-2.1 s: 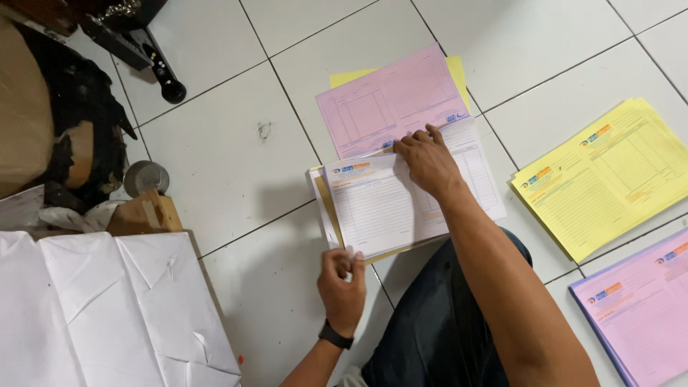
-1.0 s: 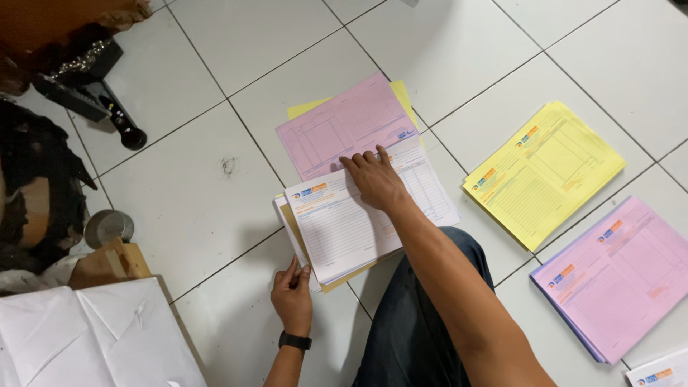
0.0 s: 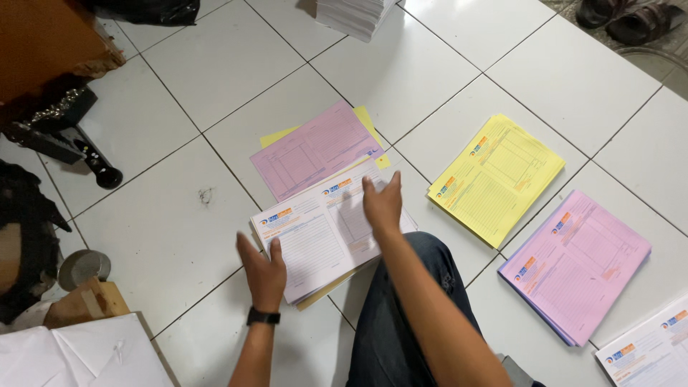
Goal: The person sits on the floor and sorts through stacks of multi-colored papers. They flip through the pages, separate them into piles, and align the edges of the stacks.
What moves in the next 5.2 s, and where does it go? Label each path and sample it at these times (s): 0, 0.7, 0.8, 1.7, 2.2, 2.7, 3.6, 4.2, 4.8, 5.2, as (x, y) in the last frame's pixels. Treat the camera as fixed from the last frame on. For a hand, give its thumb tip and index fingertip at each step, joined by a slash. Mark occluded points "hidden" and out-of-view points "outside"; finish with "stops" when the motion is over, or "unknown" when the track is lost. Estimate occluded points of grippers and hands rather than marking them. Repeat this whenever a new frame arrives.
bunch of white, pink and yellow form sheets: hidden (672, 357) (672, 357) (672, 357) (672, 357) (672, 357) outside (686, 360) (669, 315) (586, 267)
left hand: (275, 239)/(241, 233) (334, 179)/(324, 189) (335, 186)/(319, 190) (340, 185)/(328, 201) (484, 205)/(485, 203) (527, 306)/(566, 290) (543, 295)/(543, 293) (546, 296)/(544, 292) (528, 290)/(534, 288) (529, 289)/(526, 286)
right hand: (367, 178)/(399, 173) (340, 257)/(345, 267) (336, 255)/(336, 253) (350, 254)/(341, 256) (558, 351)/(560, 326) outside/(659, 376) outside outside (654, 347)/(643, 322) (559, 307)/(556, 284)

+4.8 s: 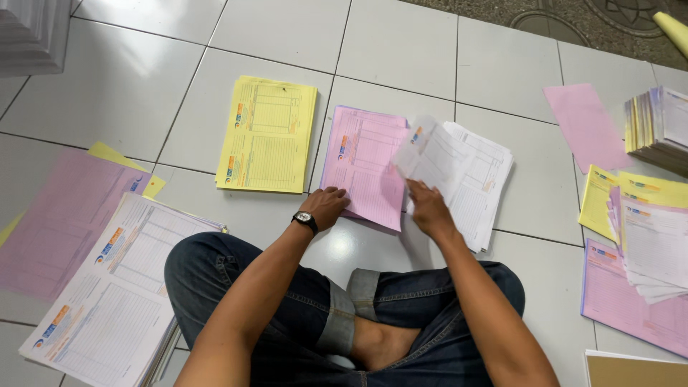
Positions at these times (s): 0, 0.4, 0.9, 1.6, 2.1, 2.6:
bunch of white, pink and yellow form sheets: (432, 161) (371, 163) (371, 171) (370, 170) (360, 152) (266, 137)
left hand: (339, 211)/(344, 206) (338, 211)/(336, 209) (330, 201)/(331, 199) (330, 199)/(331, 201) (248, 189)/(265, 164) (239, 183)/(236, 188)
right hand: (415, 196)/(404, 182) (353, 212)/(344, 195) (344, 211)/(347, 196) (344, 218)/(350, 194) (343, 204)/(332, 177) (261, 190)/(247, 167)

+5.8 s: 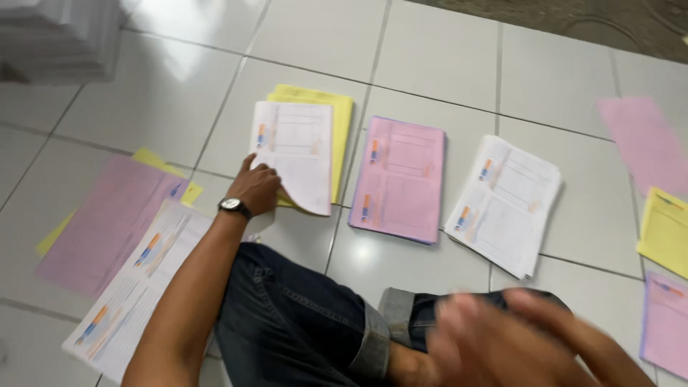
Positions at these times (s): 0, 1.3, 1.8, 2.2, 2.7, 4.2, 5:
bunch of white, pink and yellow form sheets: (292, 153) (276, 147) (586, 163) (547, 177) (517, 199) (412, 168) (398, 156)
left hand: (274, 191)/(277, 189) (267, 163)/(287, 140) (427, 232)/(437, 225) (472, 256)/(487, 238) (476, 243)/(476, 245) (364, 235)/(372, 218) (309, 192)/(314, 173)
right hand: (480, 334)/(481, 250) (301, 178)/(297, 177) (577, 199)/(579, 203) (528, 224)/(518, 197) (503, 255)/(493, 227) (406, 226)/(395, 197) (386, 206)/(383, 187)

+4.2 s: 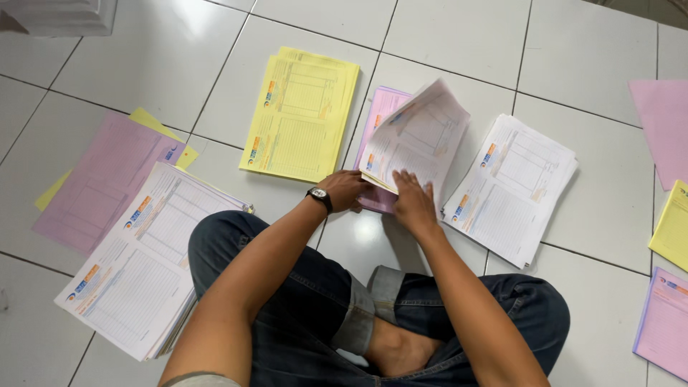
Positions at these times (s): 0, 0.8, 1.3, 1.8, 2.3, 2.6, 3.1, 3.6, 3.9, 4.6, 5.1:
bunch of white, pink and yellow form sheets: (415, 142) (400, 128) (298, 117) (297, 111) (296, 109) (328, 140) (616, 167) (529, 202) (534, 197) (509, 150) (410, 151)
left hand: (360, 210)/(370, 193) (307, 162)/(312, 142) (261, 168)/(263, 164) (261, 146)/(263, 145) (269, 129)/(276, 127) (301, 95)/(303, 84) (455, 245)/(484, 220) (462, 232)/(466, 225) (469, 219)/(468, 223) (365, 220)/(388, 181) (369, 195)/(363, 195)
right hand: (404, 203)/(395, 172) (384, 181)/(383, 161) (285, 170)/(278, 146) (277, 165)/(278, 148) (289, 155)/(287, 150) (345, 151)/(339, 139) (536, 196)/(519, 181) (506, 238)/(497, 212) (478, 233)/(489, 215) (487, 210)/(480, 177) (389, 209)/(385, 184)

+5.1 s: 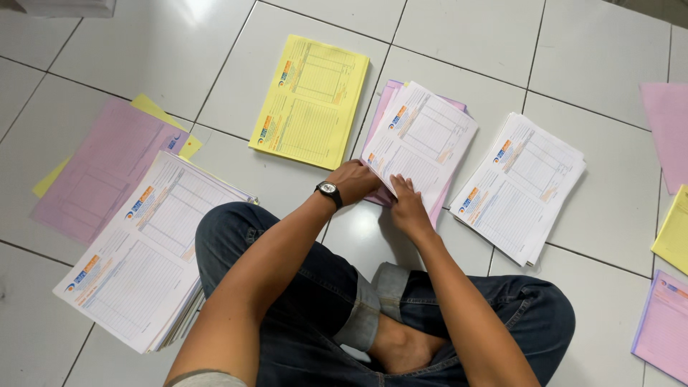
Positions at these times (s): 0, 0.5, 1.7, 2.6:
bunch of white, pink and yellow form sheets: (419, 145) (416, 143) (370, 91) (305, 96)
left hand: (376, 189)/(370, 189) (374, 182)/(381, 184) (267, 175)/(284, 134) (277, 136)/(279, 134)
right hand: (396, 204)/(392, 178) (370, 195)/(386, 179) (353, 151)/(347, 129) (280, 156)/(282, 132)

